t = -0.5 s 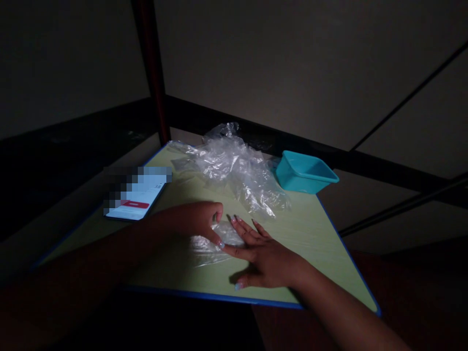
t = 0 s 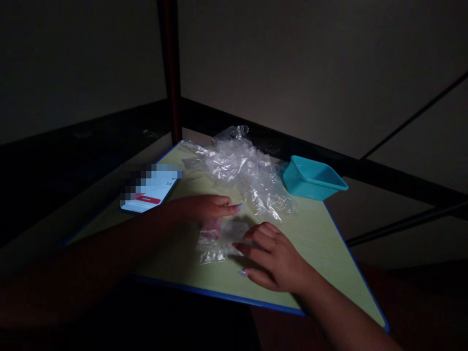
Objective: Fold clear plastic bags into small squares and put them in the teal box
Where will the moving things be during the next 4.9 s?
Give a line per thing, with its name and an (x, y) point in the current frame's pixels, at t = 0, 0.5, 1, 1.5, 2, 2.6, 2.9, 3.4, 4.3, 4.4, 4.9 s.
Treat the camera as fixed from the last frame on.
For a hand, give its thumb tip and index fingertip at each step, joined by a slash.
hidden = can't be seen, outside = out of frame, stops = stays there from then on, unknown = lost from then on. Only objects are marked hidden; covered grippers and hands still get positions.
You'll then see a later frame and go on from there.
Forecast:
small clear plastic bag: (222, 240) (221, 237) (227, 223) (231, 220) (230, 215) (227, 214) (229, 216) (229, 219) (240, 221) stops
left hand: (244, 211)/(234, 217) (235, 189)/(234, 210) (218, 194)/(215, 192) (224, 229)/(220, 214) (223, 226)/(218, 215) (224, 221)/(223, 215) (225, 219)/(221, 215) (230, 191)/(232, 188) (242, 230)/(242, 205) (240, 224)/(239, 202) (235, 223)/(242, 205)
right hand: (242, 273)/(232, 249) (237, 294)/(223, 252) (239, 275)/(236, 223) (240, 267)/(243, 216) (237, 276)/(235, 225) (236, 277)/(231, 226) (235, 272)/(231, 227) unknown

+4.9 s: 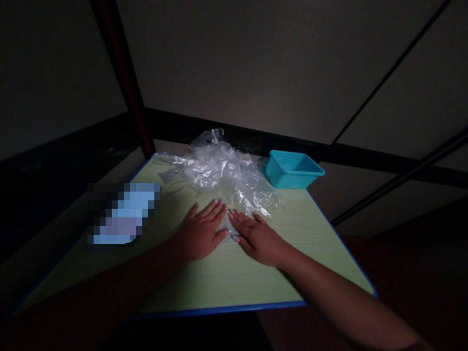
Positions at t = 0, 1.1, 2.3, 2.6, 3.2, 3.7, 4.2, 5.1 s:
small clear plastic bag: (227, 228) (219, 232) (218, 228) (217, 227) (218, 228) (221, 229) (222, 229) (227, 230)
left hand: (226, 230)/(230, 209) (217, 200)/(225, 196) (220, 224)/(220, 196) (215, 242)/(220, 197) unknown
right hand: (237, 240)/(228, 217) (235, 266)/(223, 226) (235, 277)/(216, 240) (235, 275)/(216, 239) (238, 276)/(217, 245) (238, 271)/(217, 245) (238, 249)/(224, 229) (239, 224)/(231, 204)

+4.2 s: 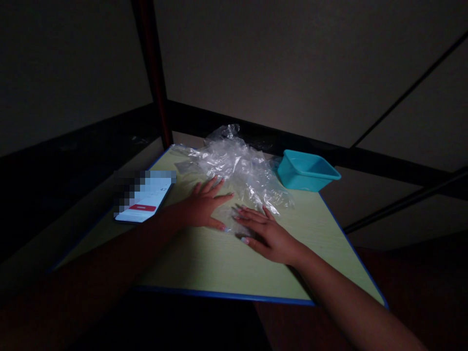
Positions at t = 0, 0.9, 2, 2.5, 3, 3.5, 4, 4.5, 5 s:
small clear plastic bag: (231, 221) (236, 223) (237, 226) (237, 227) (231, 225) (230, 226) (238, 228) stops
left hand: (224, 230)/(233, 195) (225, 237)/(235, 192) (226, 238)/(235, 205) (226, 239)/(231, 212) (227, 238)/(231, 211) (228, 238)/(230, 210) (240, 224)/(243, 215) (231, 215)/(241, 199) (230, 215)/(239, 199)
right hand: (246, 242)/(234, 221) (248, 218)/(242, 198) (248, 220)/(240, 198) (248, 221)/(238, 201) (245, 256)/(228, 232) (243, 273)/(230, 228) (247, 282)/(228, 235) (250, 278)/(233, 233) (265, 285)/(242, 243)

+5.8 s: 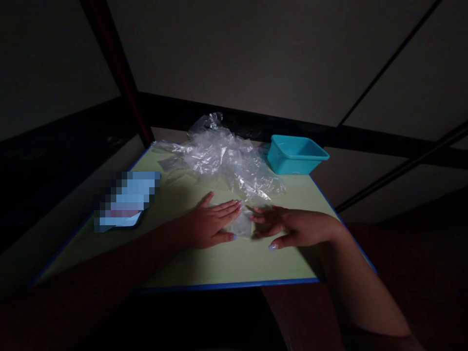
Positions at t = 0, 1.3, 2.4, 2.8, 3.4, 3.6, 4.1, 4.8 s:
right hand: (273, 253)/(255, 241) (270, 256)/(247, 235) (276, 268)/(243, 229) (280, 274)/(244, 230) (276, 270)/(242, 228) (272, 267)/(241, 231) (272, 263)/(241, 232) (271, 257)/(243, 231)

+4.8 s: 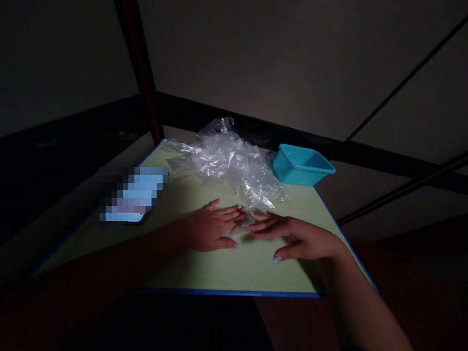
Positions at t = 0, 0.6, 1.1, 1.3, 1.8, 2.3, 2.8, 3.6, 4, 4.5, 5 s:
small clear plastic bag: (240, 223) (242, 221) (242, 218) (243, 210) (245, 202) (240, 204) (241, 215) (245, 218) (246, 217) (244, 219) (246, 221)
left hand: (237, 246)/(247, 218) (236, 245)/(244, 214) (233, 228)/(244, 209) (230, 214)/(242, 204) (233, 194)/(237, 198) (229, 195)/(228, 190) (235, 226)/(237, 212) (238, 230)/(249, 214) (237, 226)/(248, 224) (236, 228)/(246, 229) (237, 236)/(253, 222)
right hand: (274, 267)/(248, 238) (267, 264)/(244, 236) (267, 252)/(248, 225) (267, 229)/(253, 212) (270, 203)/(262, 199) (261, 210)/(256, 201) (254, 219)/(254, 213) (255, 218)/(256, 214) (255, 220)/(257, 215) stops

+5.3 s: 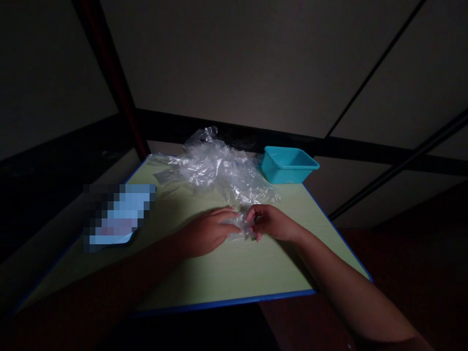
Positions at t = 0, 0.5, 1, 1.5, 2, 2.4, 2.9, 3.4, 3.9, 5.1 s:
left hand: (227, 233)/(242, 232) (220, 234)/(236, 237) (231, 242)/(242, 239) (232, 240)/(235, 229) (230, 246)/(232, 237) (231, 246)/(234, 237) (234, 247)/(241, 238) (231, 241)/(233, 239) (232, 246)/(241, 239) (230, 220)/(229, 223)
right hand: (249, 233)/(248, 223) (251, 236)/(248, 232) (250, 237)/(248, 232) (250, 238)/(248, 232) (251, 240)/(249, 233) (252, 237)/(250, 226) (247, 227)/(247, 220) (240, 219)/(236, 199) (242, 228)/(232, 211) (235, 227)/(241, 224)

